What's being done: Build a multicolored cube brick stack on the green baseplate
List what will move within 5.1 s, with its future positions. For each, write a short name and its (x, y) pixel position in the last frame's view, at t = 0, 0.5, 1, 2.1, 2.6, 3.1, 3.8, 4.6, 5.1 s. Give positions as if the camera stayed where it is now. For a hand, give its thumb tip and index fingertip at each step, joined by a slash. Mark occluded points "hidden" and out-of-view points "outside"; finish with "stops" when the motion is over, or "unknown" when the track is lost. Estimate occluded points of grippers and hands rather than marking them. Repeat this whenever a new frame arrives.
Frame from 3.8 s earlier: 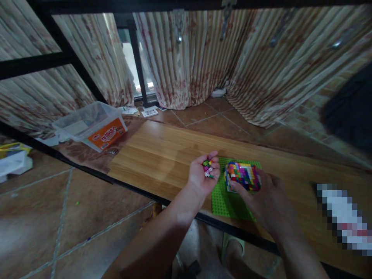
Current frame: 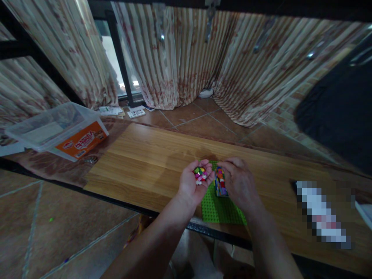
multicolored brick cube: (221, 182) (221, 182) (221, 182) (228, 182) (224, 176) (212, 178) stops
green baseplate: (223, 202) (223, 202) (223, 202) (229, 206) (221, 204) (211, 200) stops
handful of small colored bricks: (201, 175) (200, 176) (200, 175) (199, 175) (200, 169) (199, 169) (192, 171) (195, 172) (195, 172)
left hand: (199, 162)/(205, 162) (199, 162)/(205, 162) (199, 162)/(205, 162) (198, 161)/(204, 162) (194, 154)/(205, 150) (197, 156)/(209, 151) (190, 160)/(195, 158) (194, 161)/(200, 160) (195, 161)/(199, 160)
right hand: (224, 167)/(215, 166) (223, 166)/(215, 164) (222, 167)/(215, 162) (222, 195)/(223, 166) (211, 179)/(217, 157) (206, 172)/(202, 168) (226, 163)/(220, 159) (215, 161)/(209, 153) (215, 161)/(210, 154)

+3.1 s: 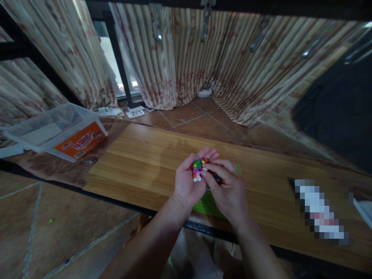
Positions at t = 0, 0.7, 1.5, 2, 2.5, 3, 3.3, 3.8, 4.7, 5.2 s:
handful of small colored bricks: (198, 168) (190, 170) (193, 171) (193, 171) (194, 172) (192, 165) (195, 166) (195, 166) (197, 171) (200, 174)
left hand: (195, 155)/(206, 150) (189, 160)/(194, 157) (193, 160)/(198, 159) (193, 160)/(198, 159) (192, 160)/(198, 159) (189, 152)/(198, 148) (192, 153)/(202, 148) (191, 153)/(200, 149) (203, 159)/(206, 160) (210, 159)/(209, 165)
right hand: (204, 171)/(200, 167) (224, 161)/(218, 158) (214, 160)/(208, 152) (213, 160)/(208, 153) (212, 161)/(208, 153) (215, 163)/(212, 159) (201, 171)/(197, 164) (214, 161)/(210, 161) (220, 159)/(220, 158) (210, 165)/(211, 158)

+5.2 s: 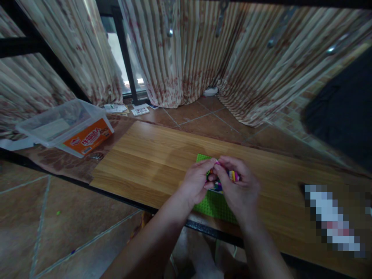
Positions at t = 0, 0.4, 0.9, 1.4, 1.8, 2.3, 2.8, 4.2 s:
small white brick: (216, 161) (219, 162) (220, 162) (220, 162) (221, 164) (224, 167) (227, 162) (219, 162)
left hand: (219, 160)/(218, 167) (223, 158)/(222, 168) (224, 158)/(220, 171) (220, 156)/(219, 169) (222, 161)/(220, 172) (225, 165)/(222, 174) (212, 158)/(212, 167) (213, 160)/(214, 168)
right hand: (219, 166)/(219, 160) (223, 165)/(215, 161) (222, 164)/(220, 164) (221, 164)/(218, 164) (223, 167)/(221, 165) (225, 168)/(222, 169) (231, 163)/(226, 163) (223, 163)/(218, 165)

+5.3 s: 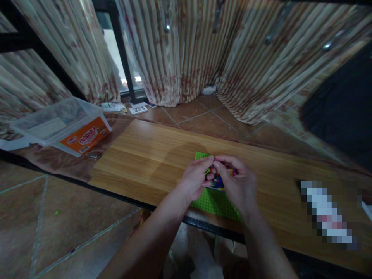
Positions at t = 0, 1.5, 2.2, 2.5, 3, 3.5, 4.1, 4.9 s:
small pink brick: hidden (235, 158) (233, 159) (232, 157) (228, 158) (225, 160) (228, 159) (231, 158)
right hand: (216, 162)/(214, 161) (236, 156)/(235, 159) (235, 157)/(234, 155) (234, 156)/(232, 156) (231, 158)/(231, 156) (226, 159)/(225, 157) (230, 158)/(229, 157) (229, 160)/(230, 157)

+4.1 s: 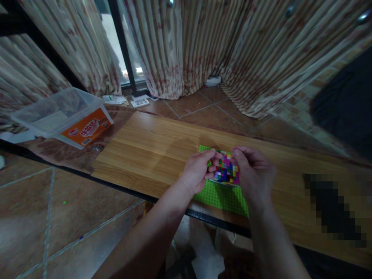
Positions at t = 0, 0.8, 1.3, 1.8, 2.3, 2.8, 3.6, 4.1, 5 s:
handful of small colored bricks: (209, 164) (208, 163) (207, 163) (207, 163) (207, 162) (208, 162) (202, 154) (201, 158) (199, 158)
small pink brick: (233, 152) (237, 151) (232, 153) (225, 154) (225, 155) hidden hidden hidden hidden
small light pink brick: hidden hidden hidden hidden hidden hidden (206, 159) (243, 150) (229, 153)
left hand: (216, 152)/(222, 158) (215, 151)/(220, 158) (214, 150)/(220, 156) (214, 150)/(219, 157) (216, 149)/(220, 157) (214, 150)/(218, 155) (196, 140)/(207, 137) (196, 145)/(204, 142) (196, 145)/(205, 144)
right hand: (236, 151)/(234, 150) (234, 153)/(235, 150) (233, 155)/(229, 153) (230, 155)/(223, 153) (227, 153)/(224, 153) (224, 154)/(221, 152) (207, 164)/(205, 161) (243, 153)/(240, 149) (232, 153)/(227, 144)

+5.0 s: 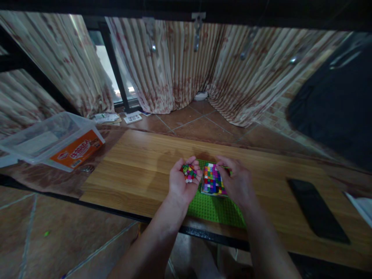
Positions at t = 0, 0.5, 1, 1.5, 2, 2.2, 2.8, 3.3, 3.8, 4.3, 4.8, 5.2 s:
handful of small colored bricks: (189, 173) (189, 173) (190, 173) (193, 171) (196, 173) (196, 175) (199, 169) hidden hidden hidden hidden hidden
small magenta brick: hidden hidden hidden (200, 171) (204, 169) (213, 164) (215, 163) (231, 160) (219, 166) stops
left hand: (185, 160)/(193, 159) (186, 160)/(193, 159) (186, 160)/(194, 159) (187, 156)/(197, 156) (193, 159)/(202, 159) (197, 161)/(202, 162) (212, 164)/(211, 172) stops
right hand: (219, 165)/(215, 157) (218, 165)/(215, 157) (218, 166)/(215, 157) (206, 175)/(200, 170) (204, 172)/(200, 168) (212, 168)/(208, 164) (217, 166)/(213, 164) (231, 162)/(226, 161) (222, 166)/(218, 165) stops

